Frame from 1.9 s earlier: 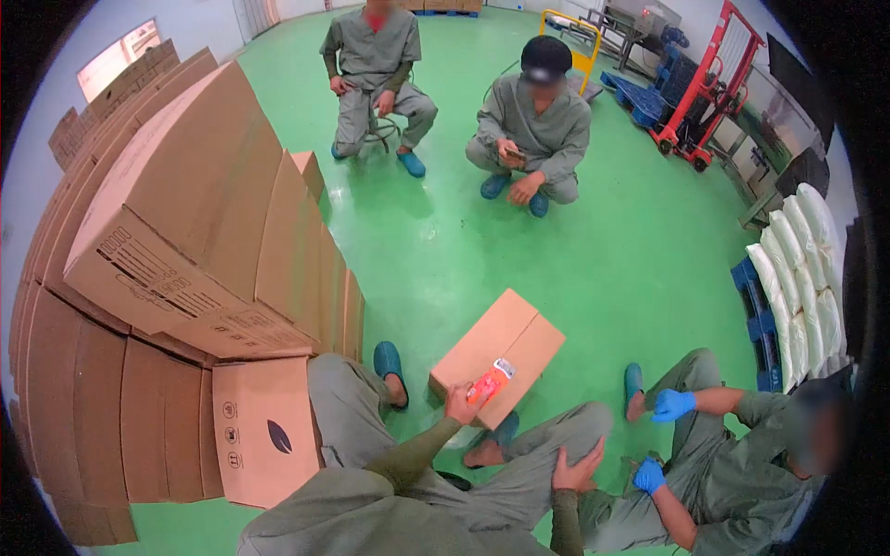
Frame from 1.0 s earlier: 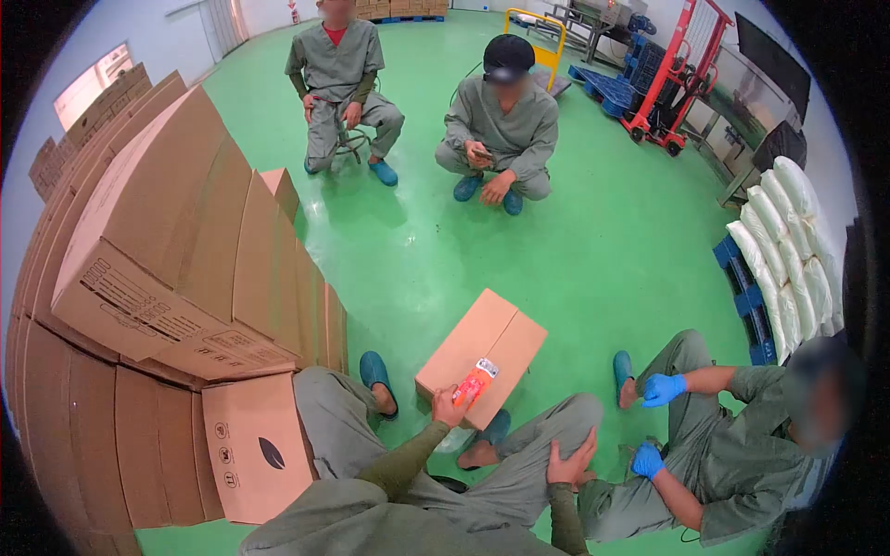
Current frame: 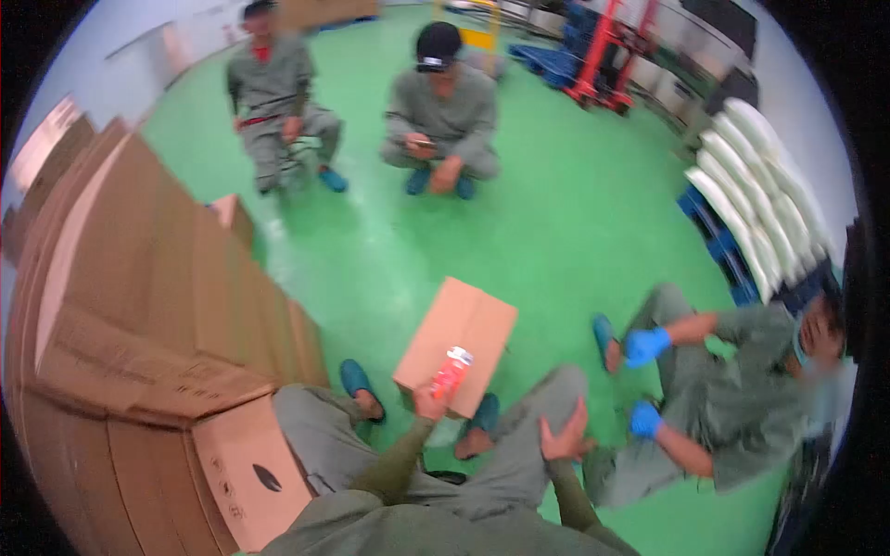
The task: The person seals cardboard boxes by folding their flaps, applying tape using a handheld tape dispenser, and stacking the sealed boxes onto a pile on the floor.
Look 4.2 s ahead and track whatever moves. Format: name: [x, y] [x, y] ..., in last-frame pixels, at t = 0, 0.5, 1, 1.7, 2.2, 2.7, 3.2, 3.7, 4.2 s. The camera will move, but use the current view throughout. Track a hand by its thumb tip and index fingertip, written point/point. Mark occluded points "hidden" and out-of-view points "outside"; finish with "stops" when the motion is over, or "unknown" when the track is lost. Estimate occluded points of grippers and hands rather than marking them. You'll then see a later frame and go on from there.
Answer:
right hand: [543, 421]/[581, 399] [545, 421]/[582, 397] [546, 421]/[583, 397] [546, 421]/[583, 397] [547, 422]/[583, 397] [546, 422]/[582, 396] [542, 421]/[579, 400] [548, 419]/[589, 399] [502, 316]/[528, 300]

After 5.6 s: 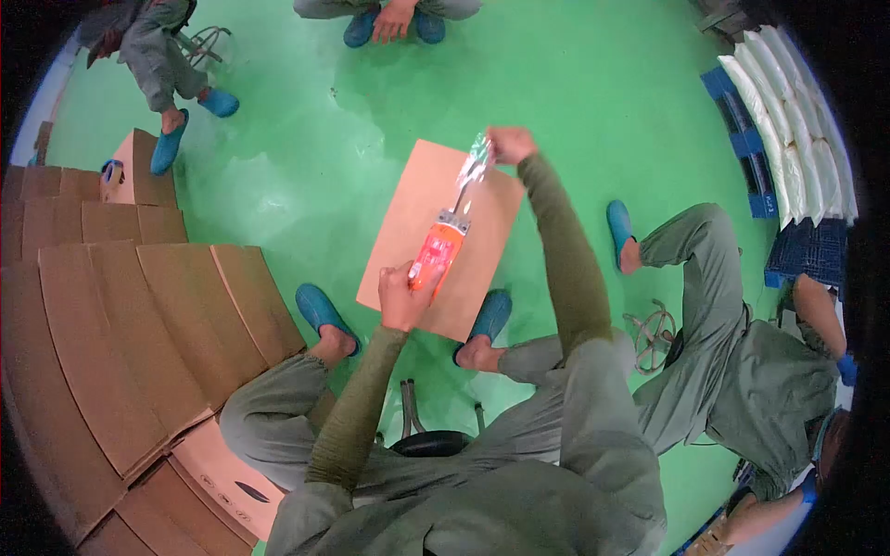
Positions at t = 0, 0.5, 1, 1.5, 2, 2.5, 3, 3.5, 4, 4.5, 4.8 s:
orange tape dispenser: [438, 252] [449, 234] [414, 324] [402, 313] [362, 351] [366, 317] [299, 356] outside outside outside outside
cardboard box with printed fragile warning: [441, 239] [441, 239] [444, 241] [448, 226] [435, 248] [430, 248] [394, 297] outside outside [225, 535] [219, 536]
left hand: [440, 268]/[426, 271] [454, 246]/[442, 253] [412, 347]/[398, 340] [406, 316]/[399, 331] [371, 339]/[375, 345] [398, 319]/[377, 315] [323, 366]/[332, 360] outside outside outside outside
right hand: [481, 138]/[483, 152] [472, 142]/[487, 149] [426, 178]/[465, 149] [396, 296]/[419, 253] [388, 325]/[400, 288] [441, 220]/[461, 196] [523, 194]/[529, 199] [644, 409]/[609, 315] [231, 515]/[219, 478] [300, 530]/[287, 493] [322, 524]/[301, 498]

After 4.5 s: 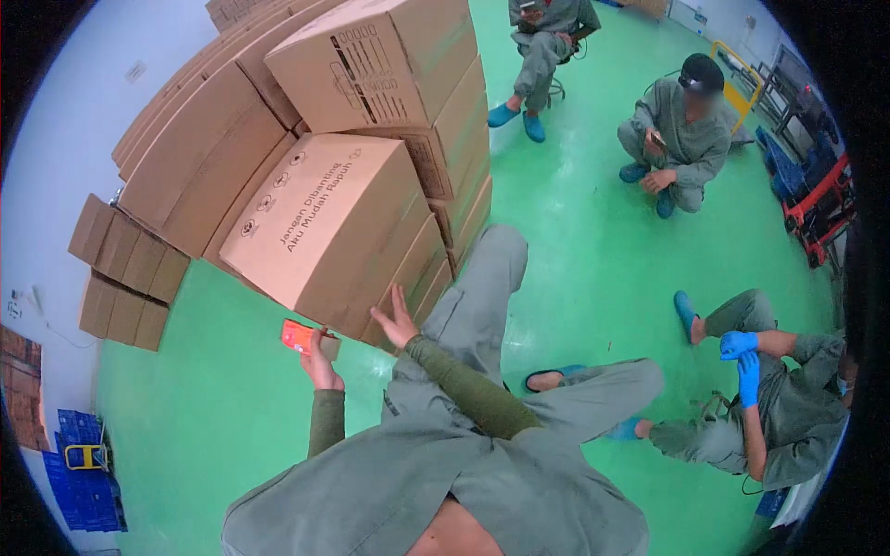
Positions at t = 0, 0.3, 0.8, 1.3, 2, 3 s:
orange tape dispenser: [306, 338] [240, 336] [316, 263] [250, 270] [256, 267] [590, 310]
left hand: [311, 335]/[315, 330] [269, 342]/[271, 329] [345, 303]/[320, 282] [282, 288]/[257, 279] [287, 290]/[262, 275] [480, 302]/[470, 274]
right hand: [376, 307]/[398, 287] [433, 304]/[439, 283] [438, 313]/[433, 298] [379, 306]/[390, 279] [448, 228]/[453, 217] [588, 311]/[582, 315]

